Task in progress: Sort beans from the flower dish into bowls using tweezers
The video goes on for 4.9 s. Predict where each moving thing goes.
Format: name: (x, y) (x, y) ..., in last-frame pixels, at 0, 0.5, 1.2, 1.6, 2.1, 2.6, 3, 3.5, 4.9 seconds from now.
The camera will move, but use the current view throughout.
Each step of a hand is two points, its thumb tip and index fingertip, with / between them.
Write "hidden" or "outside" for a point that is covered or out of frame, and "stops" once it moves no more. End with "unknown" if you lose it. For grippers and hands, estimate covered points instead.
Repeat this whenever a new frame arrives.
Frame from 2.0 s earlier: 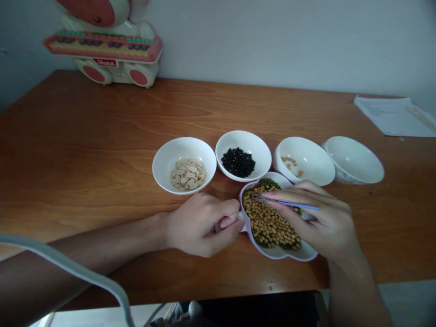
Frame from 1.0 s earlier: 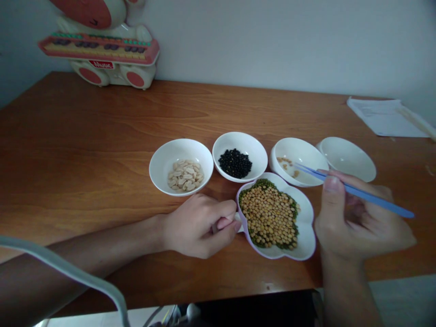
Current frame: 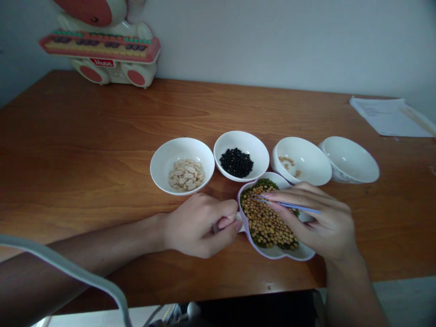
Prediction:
blue tweezers: (289, 204) (286, 202) (288, 202) (298, 204) (358, 189) (293, 208) (287, 208) (305, 209) (294, 198)
right hand: (272, 203)/(265, 197) (271, 200)/(263, 195) (273, 201)/(265, 195) (280, 201)/(275, 195) (327, 183)/(332, 173) (274, 204)/(268, 198) (269, 204)/(262, 198) (285, 202)/(284, 195) (278, 198)/(273, 192)

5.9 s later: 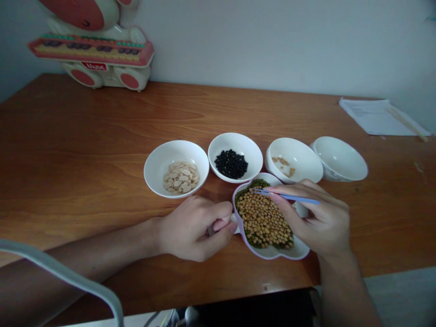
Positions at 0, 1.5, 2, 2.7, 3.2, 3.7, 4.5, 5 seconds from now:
blue tweezers: (287, 196) (287, 193) (326, 191) (290, 192) stops
right hand: (272, 196)/(267, 192) (273, 195)/(270, 190) (300, 186)/(300, 179) (275, 193)/(274, 189) stops

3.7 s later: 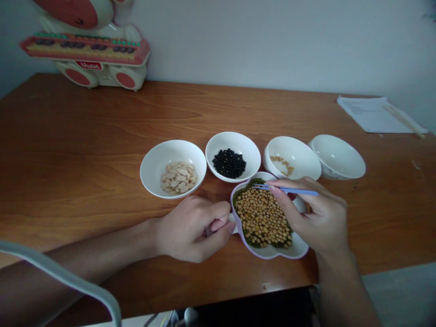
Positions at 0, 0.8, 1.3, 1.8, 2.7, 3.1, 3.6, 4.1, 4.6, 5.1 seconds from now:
blue tweezers: (286, 190) (286, 190) (287, 190) (286, 190) (318, 190) (290, 195) (287, 195) (284, 194) (344, 187) (291, 197)
right hand: (273, 191)/(270, 187) (273, 193)/(271, 189) (273, 193)/(270, 189) (272, 193)/(269, 189) (293, 187)/(293, 179) (274, 197)/(270, 193) (272, 195)/(269, 193) (272, 195)/(267, 193) (310, 180)/(310, 173) (273, 197)/(270, 193)

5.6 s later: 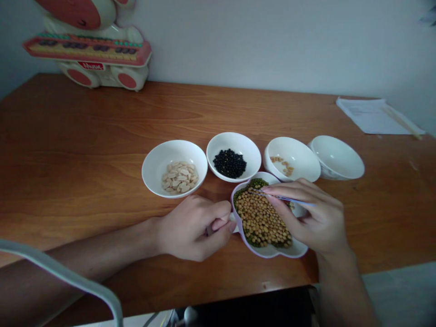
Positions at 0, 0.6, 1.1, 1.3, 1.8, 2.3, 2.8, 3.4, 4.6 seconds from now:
blue tweezers: (283, 198) (284, 196) (287, 196) (287, 195) (288, 194) (292, 194) (358, 182) (346, 191) (294, 197)
right hand: (270, 199)/(265, 193) (272, 197)/(266, 192) (272, 197)/(269, 191) (272, 195)/(268, 191) (273, 195)/(268, 191) (277, 195)/(271, 190) (334, 180)/(339, 164) (317, 183)/(322, 174) (281, 194)/(280, 185)

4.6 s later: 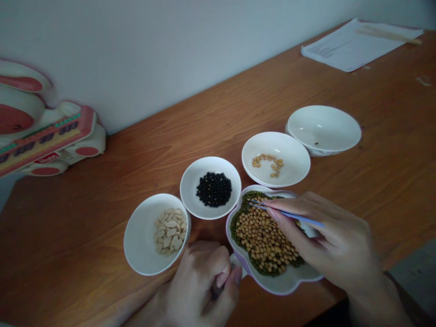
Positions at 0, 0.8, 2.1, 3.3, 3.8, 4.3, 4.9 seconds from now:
blue tweezers: (287, 214) (289, 213) (376, 247) (328, 225) (338, 222) (326, 222) (360, 232)
left hand: (231, 271)/(218, 285) (231, 272)/(219, 283) (204, 286)/(206, 287) (219, 276)/(215, 264) (217, 275)/(219, 269) (220, 261)/(221, 260) (220, 262)/(222, 262)
right hand: (274, 213)/(267, 206) (278, 212)/(266, 202) (333, 236)/(346, 232) (310, 228)/(306, 223) (315, 221)/(314, 217) (311, 222)/(313, 218) (326, 224)/(332, 224)

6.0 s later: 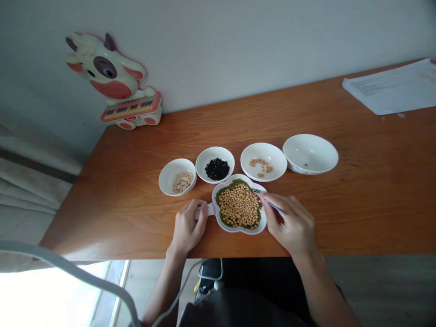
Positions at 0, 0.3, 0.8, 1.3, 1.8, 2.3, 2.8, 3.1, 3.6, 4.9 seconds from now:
blue tweezers: (270, 203) (270, 203) (276, 206) (283, 201) (269, 201) (281, 205) (268, 201) (268, 202) (268, 202) (264, 198)
right hand: (265, 203)/(260, 196) (265, 203)/(261, 197) (269, 203)/(264, 197) (273, 199)/(271, 190) (262, 201)/(256, 194) (269, 201)/(265, 194) (262, 201)/(256, 195) (262, 201)/(256, 196) (262, 201)/(256, 195) (259, 198)/(254, 191)

